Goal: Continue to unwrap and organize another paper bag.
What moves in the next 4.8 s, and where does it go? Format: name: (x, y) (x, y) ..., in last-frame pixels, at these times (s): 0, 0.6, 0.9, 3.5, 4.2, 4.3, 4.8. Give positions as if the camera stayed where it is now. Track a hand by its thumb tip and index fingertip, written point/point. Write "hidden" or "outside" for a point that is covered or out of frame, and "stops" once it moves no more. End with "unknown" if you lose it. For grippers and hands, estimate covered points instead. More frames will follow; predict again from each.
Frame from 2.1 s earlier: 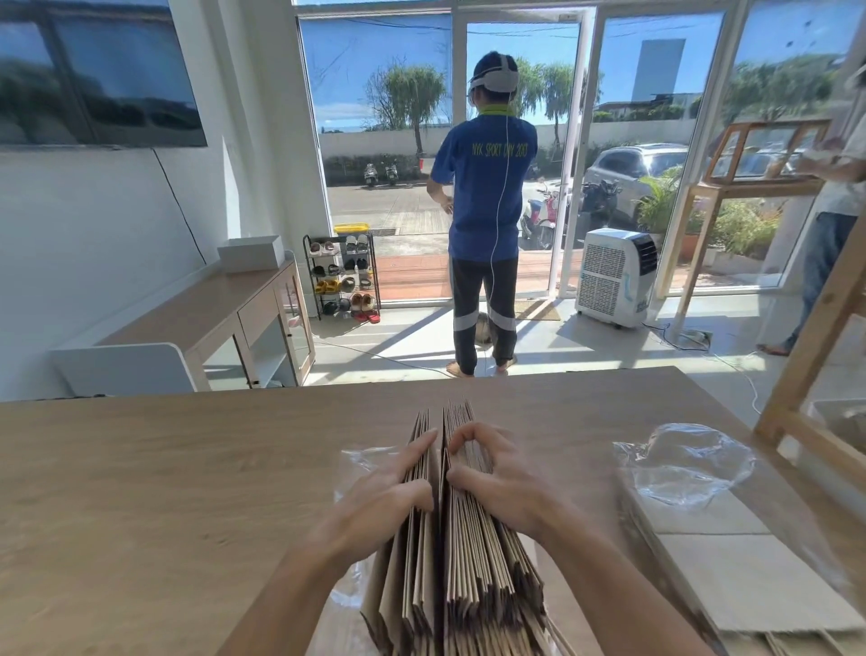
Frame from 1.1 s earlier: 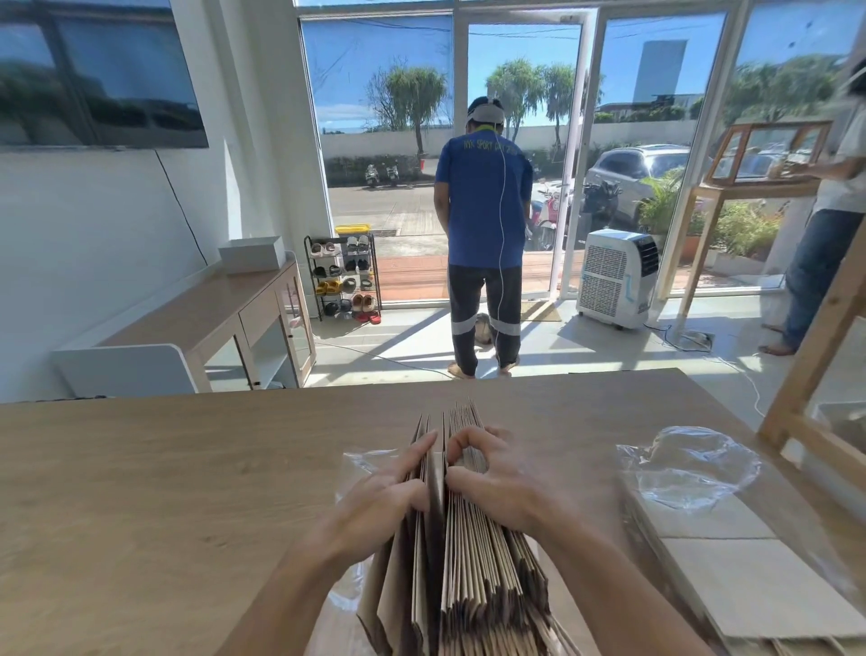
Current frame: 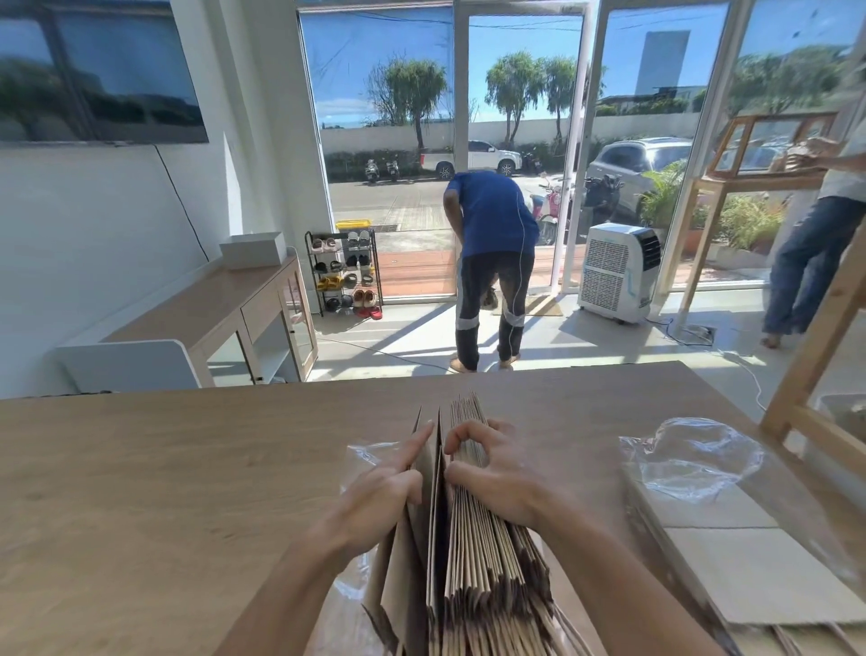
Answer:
stack of brown paper bags: (476, 538) (480, 538) (477, 540) (505, 462) (486, 490) stops
left hand: (419, 492)/(437, 414) (427, 498)/(437, 411) (413, 501)/(420, 412) (440, 442)/(456, 408) (466, 539)/(449, 501) (473, 543)/(453, 495) (394, 478)/(410, 463)
right hand: (444, 467)/(441, 452) (438, 465)/(434, 459) (432, 478)/(436, 460) (651, 490)/(556, 515) (592, 422)/(541, 408) (589, 427)/(542, 420) (585, 427)/(536, 436)

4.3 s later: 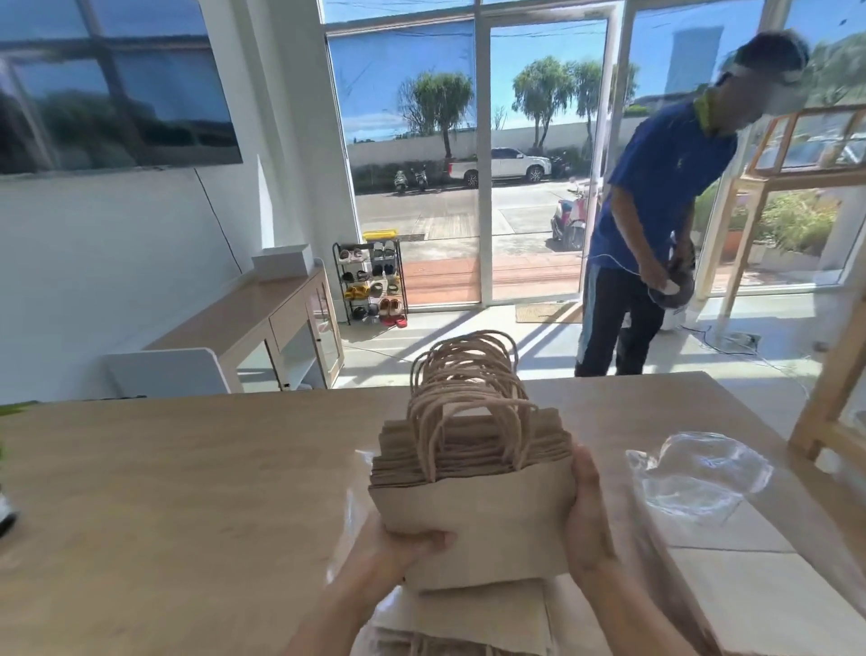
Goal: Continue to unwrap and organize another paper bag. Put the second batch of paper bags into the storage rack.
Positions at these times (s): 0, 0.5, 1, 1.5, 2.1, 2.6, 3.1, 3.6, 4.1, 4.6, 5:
stack of brown paper bags: (474, 503) (468, 507) (468, 501) (468, 482) (564, 468) outside hidden hidden outside outside outside
left hand: (456, 552)/(442, 504) (381, 485)/(400, 471) (392, 484)/(396, 470) (384, 456)/(392, 451) (470, 386)/(498, 412) outside unknown
right hand: (574, 439)/(533, 431) (574, 439)/(526, 447) (571, 443)/(521, 440) (575, 431)/(526, 424) (654, 430)/(653, 439) outside unknown

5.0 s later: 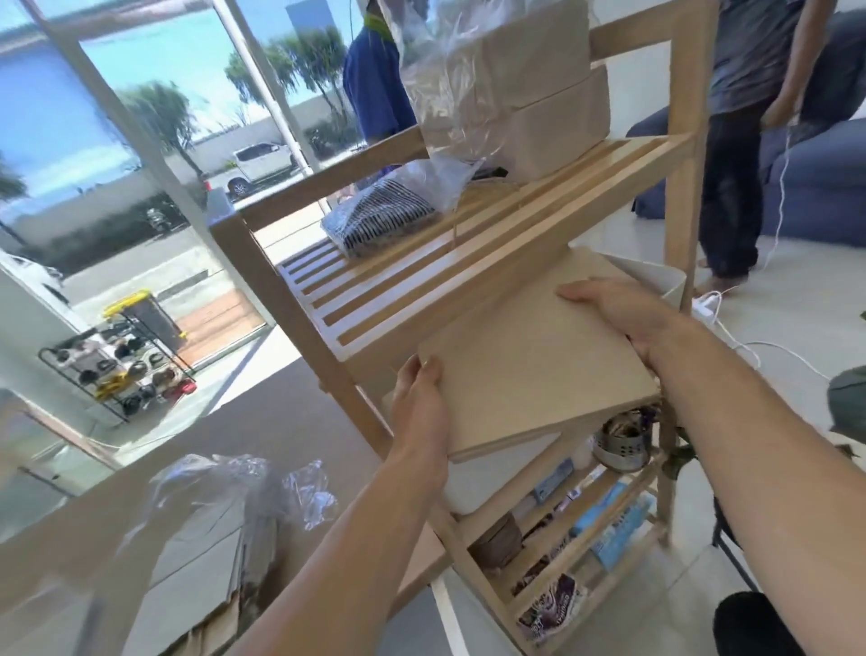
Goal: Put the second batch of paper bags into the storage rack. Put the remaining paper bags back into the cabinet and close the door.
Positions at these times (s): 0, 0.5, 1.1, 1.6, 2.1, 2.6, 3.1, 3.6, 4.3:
stack of brown paper bags: (528, 354) (470, 370) (456, 388) (442, 379) (439, 387) (438, 379) stops
left hand: (433, 360)/(435, 349) (402, 387)/(400, 365) (399, 403)/(361, 383) (437, 417)/(383, 370) (443, 432)/(417, 387) (451, 404)/(426, 377) (420, 444)/(441, 432) (195, 531)/(219, 546) (60, 595)/(74, 579)
right hand: (554, 291)/(548, 294) (484, 305)/(477, 312) (458, 334)/(456, 338) (486, 368)/(481, 334) (501, 401)/(465, 356) (486, 371)/(466, 354) (514, 408)/(512, 372) (351, 552)/(394, 564) (164, 569)/(231, 509)

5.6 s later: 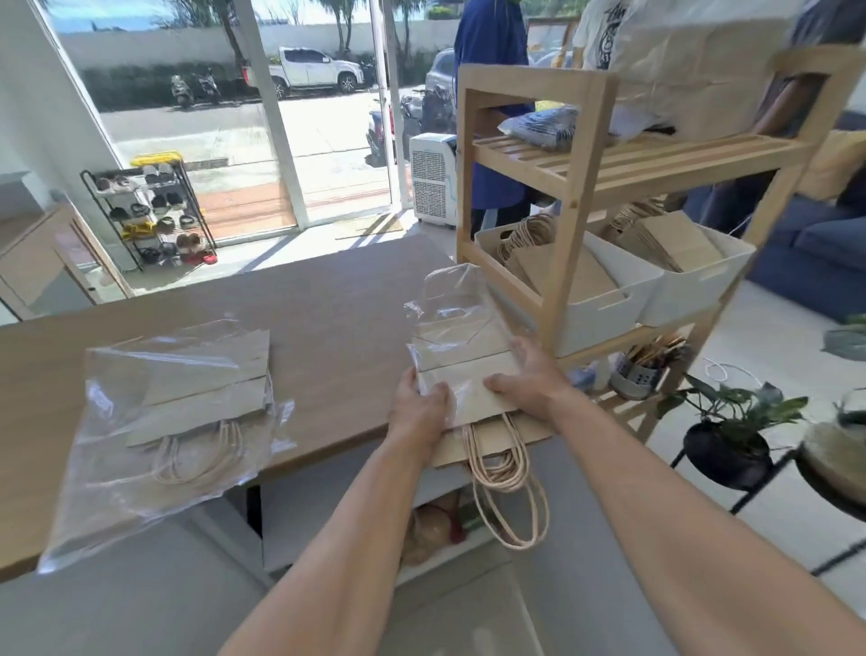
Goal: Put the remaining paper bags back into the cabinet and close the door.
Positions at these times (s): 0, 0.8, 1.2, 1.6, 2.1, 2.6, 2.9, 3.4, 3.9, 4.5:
plastic pack of narrow paper bags: (464, 368) (474, 537) (447, 525) (449, 477) (451, 451) (449, 440) (452, 440) (440, 451) stops
left hand: (446, 386)/(434, 369) (447, 552)/(452, 530) (425, 534)/(420, 504) (430, 502)/(417, 464) (441, 475)/(434, 446) (438, 457)/(413, 434) (429, 459)/(419, 438) (428, 463)/(420, 443) (372, 372)/(372, 355) (116, 354)/(109, 351)
right hand: (476, 379)/(504, 341) (489, 563)/(529, 519) (468, 552)/(486, 509) (467, 487)/(486, 451) (468, 456)/(487, 429) (466, 443)/(488, 422) (470, 448)/(491, 429) (485, 442)/(505, 430) (453, 362)/(487, 349) (254, 312)/(296, 298)

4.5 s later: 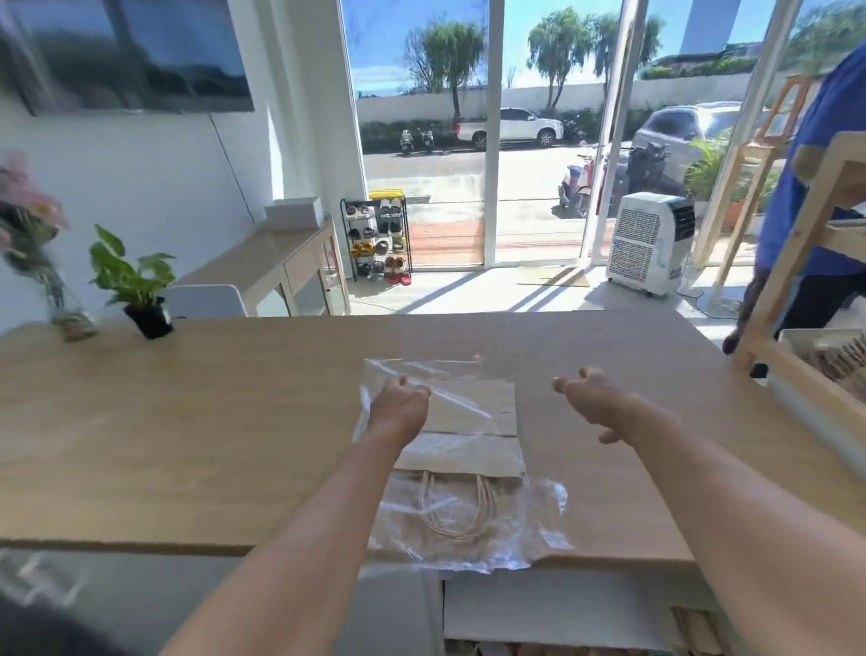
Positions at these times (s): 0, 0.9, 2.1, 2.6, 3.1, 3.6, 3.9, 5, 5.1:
plastic pack of wide paper bags: (460, 440) (443, 435) (505, 470) (706, 603) outside outside outside (519, 598) (517, 596)
left hand: (423, 386)/(408, 377) (401, 426)/(375, 436) (455, 481)/(442, 470) (626, 604)/(588, 560) outside outside outside (519, 625)/(501, 576) (532, 639)/(512, 600)
right hand: (551, 377)/(581, 368) (481, 416)/(484, 426) (569, 485)/(572, 447) outside/(850, 606) outside outside outside (590, 630)/(578, 595) (591, 625)/(579, 596)

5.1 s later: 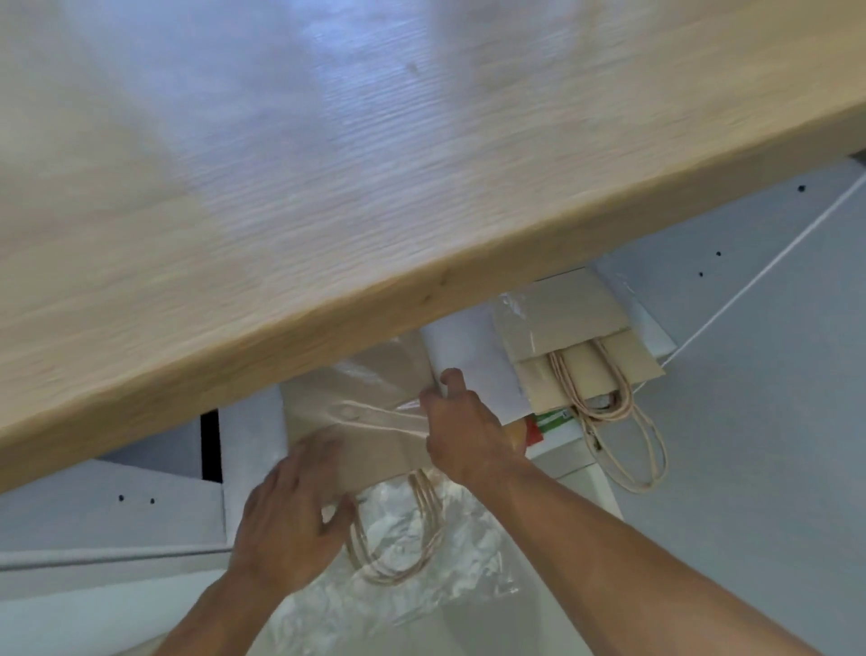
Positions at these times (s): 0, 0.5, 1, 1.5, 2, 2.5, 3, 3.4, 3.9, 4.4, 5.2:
white cabinet door: (778, 419) (778, 419) (778, 419) (778, 419) (778, 419) hidden hidden hidden hidden hidden outside
left hand: (355, 496)/(332, 445) (346, 485)/(332, 430) (325, 517)/(304, 416) unknown
right hand: (448, 429)/(430, 397) (436, 429)/(419, 375) (481, 483)/(482, 391) unknown

